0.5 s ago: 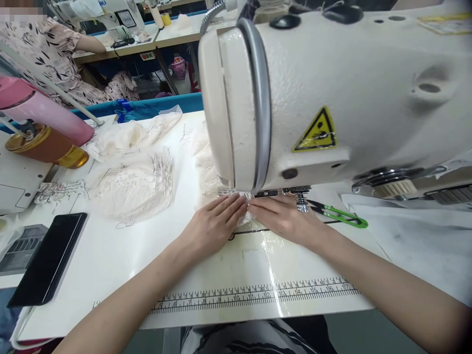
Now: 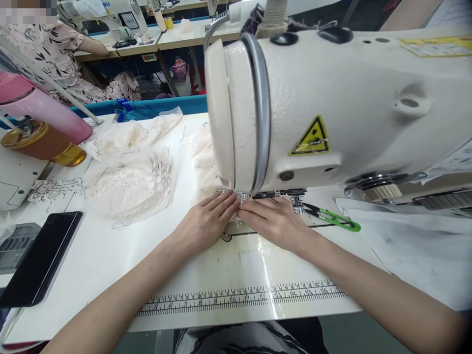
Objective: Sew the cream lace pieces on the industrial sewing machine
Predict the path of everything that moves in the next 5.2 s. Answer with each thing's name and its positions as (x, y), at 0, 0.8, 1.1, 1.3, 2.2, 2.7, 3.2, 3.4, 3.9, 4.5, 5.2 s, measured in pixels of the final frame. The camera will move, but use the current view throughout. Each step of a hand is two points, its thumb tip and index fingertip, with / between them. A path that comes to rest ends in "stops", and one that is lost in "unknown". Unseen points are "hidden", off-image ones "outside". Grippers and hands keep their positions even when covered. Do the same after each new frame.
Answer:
cream lace piece: (225, 201) (221, 193) (221, 192) (223, 192) (224, 194) (223, 194) (224, 202) (225, 202) (230, 207) (230, 209) (228, 201)
left hand: (229, 216)/(240, 203) (236, 217)/(240, 199) (236, 217)/(241, 199) (237, 216)/(241, 198) (235, 215)/(243, 209) (227, 210)/(236, 209) (223, 215)/(230, 220) (228, 216)/(228, 223) (228, 225)/(241, 201) (223, 218)/(240, 199) (236, 221)/(244, 198)
right hand: (252, 212)/(243, 213) (256, 208)/(248, 207) (257, 205)/(250, 204) (256, 206)/(248, 202) (256, 207)/(247, 202) (254, 207)/(243, 206) (243, 227)/(241, 214) (241, 229)/(238, 230) (243, 229)/(239, 232) (247, 225)/(241, 231) (259, 214)/(253, 222)

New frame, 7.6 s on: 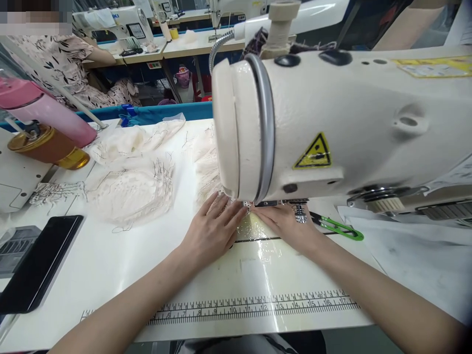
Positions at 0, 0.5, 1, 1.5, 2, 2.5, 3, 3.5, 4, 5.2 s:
cream lace piece: (133, 193) (133, 193) (133, 193) (133, 193) (133, 193) (133, 193) (133, 193) (133, 193) (140, 189) (19, 179)
left hand: (238, 224)/(246, 208) (238, 221)/(245, 206) (236, 221)/(240, 203) (235, 221)/(242, 204) (235, 221)/(242, 203) (236, 221)/(240, 205) (236, 221)/(241, 202) (236, 221)/(240, 202) (158, 184)/(159, 175) outside
right hand: (262, 207)/(249, 212) (268, 206)/(249, 204) (252, 220)/(244, 206) (256, 216)/(250, 212) (254, 217)/(246, 209) (253, 218)/(244, 205) (254, 218)/(250, 202) unknown

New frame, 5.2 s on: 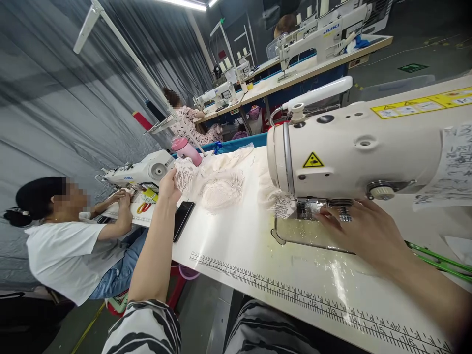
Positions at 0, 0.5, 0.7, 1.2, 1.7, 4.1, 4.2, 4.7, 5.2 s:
cream lace piece: (187, 178) (290, 252) (297, 257) (296, 257) (294, 249) (296, 229) (292, 227) (294, 227) (290, 219)
left hand: (179, 168)/(182, 166) (282, 212)/(281, 219) (288, 205)/(288, 207) (313, 249)/(319, 230) (303, 236)/(310, 217) (316, 255)/(324, 232) (283, 245)/(297, 230) (295, 235)/(302, 240) (285, 229)/(294, 235)
right hand: (320, 210)/(332, 214) (330, 210)/(336, 219) (329, 211)/(324, 215) (326, 217)/(313, 215) (316, 218)/(305, 209) (324, 240)/(311, 235) (322, 243)/(315, 241) (313, 238)/(311, 243) (313, 237)/(306, 237)

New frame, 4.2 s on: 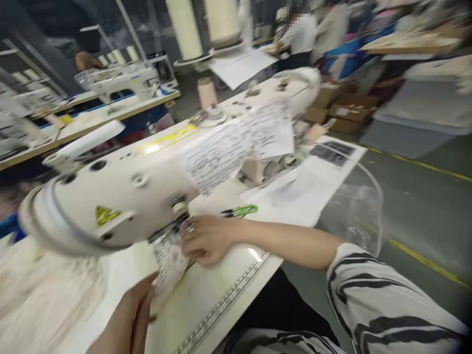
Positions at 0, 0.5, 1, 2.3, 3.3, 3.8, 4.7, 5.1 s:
cream lace piece: (169, 264) (169, 260) (162, 256) (163, 254) (157, 252) (157, 251) (157, 250) (152, 250)
left hand: (159, 301)/(165, 270) (174, 270)/(182, 267) (161, 274)/(173, 270) (173, 268)/(179, 258) (161, 270)/(170, 257) (170, 266)/(173, 245) (165, 266)/(174, 247) (159, 269)/(168, 248)
right hand: (195, 255)/(190, 258) (185, 260)/(187, 265) (187, 256)/(182, 263) (184, 248)/(181, 251) (177, 250)/(173, 258) (179, 243)/(177, 247) (186, 239)/(174, 244) (173, 250)/(170, 256)

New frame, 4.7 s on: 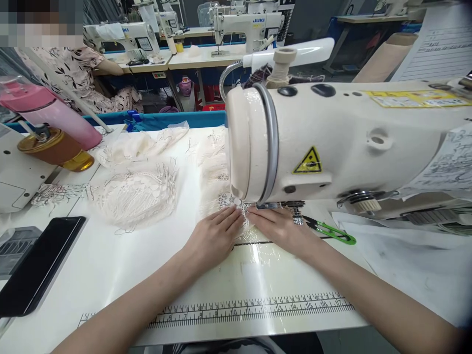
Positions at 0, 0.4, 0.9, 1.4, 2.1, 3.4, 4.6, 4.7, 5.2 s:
cream lace piece: (230, 208) (227, 206) (226, 206) (229, 207) (228, 207) (222, 200) (219, 198) stops
left hand: (234, 229)/(246, 217) (226, 227)/(240, 214) (231, 232)/(241, 212) (235, 229)/(240, 210) (243, 229)/(245, 209) (233, 226)/(244, 212) (240, 223)/(246, 208) (240, 223)/(245, 208) (235, 222)/(242, 211)
right hand: (262, 218)/(248, 215) (250, 222)/(242, 224) (254, 224)/(246, 225) (259, 220)/(249, 220) (272, 210)/(255, 212) (253, 221)/(243, 223) unknown

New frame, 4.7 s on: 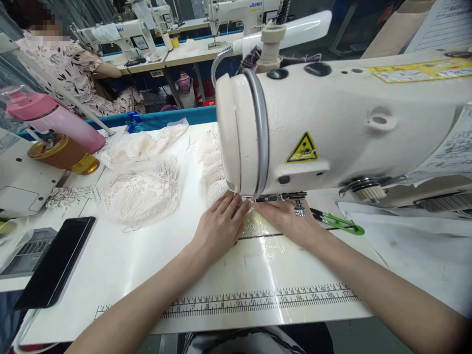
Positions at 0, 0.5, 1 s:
right hand: (261, 205)/(251, 207) (252, 219)/(247, 208) (249, 219)/(247, 203)

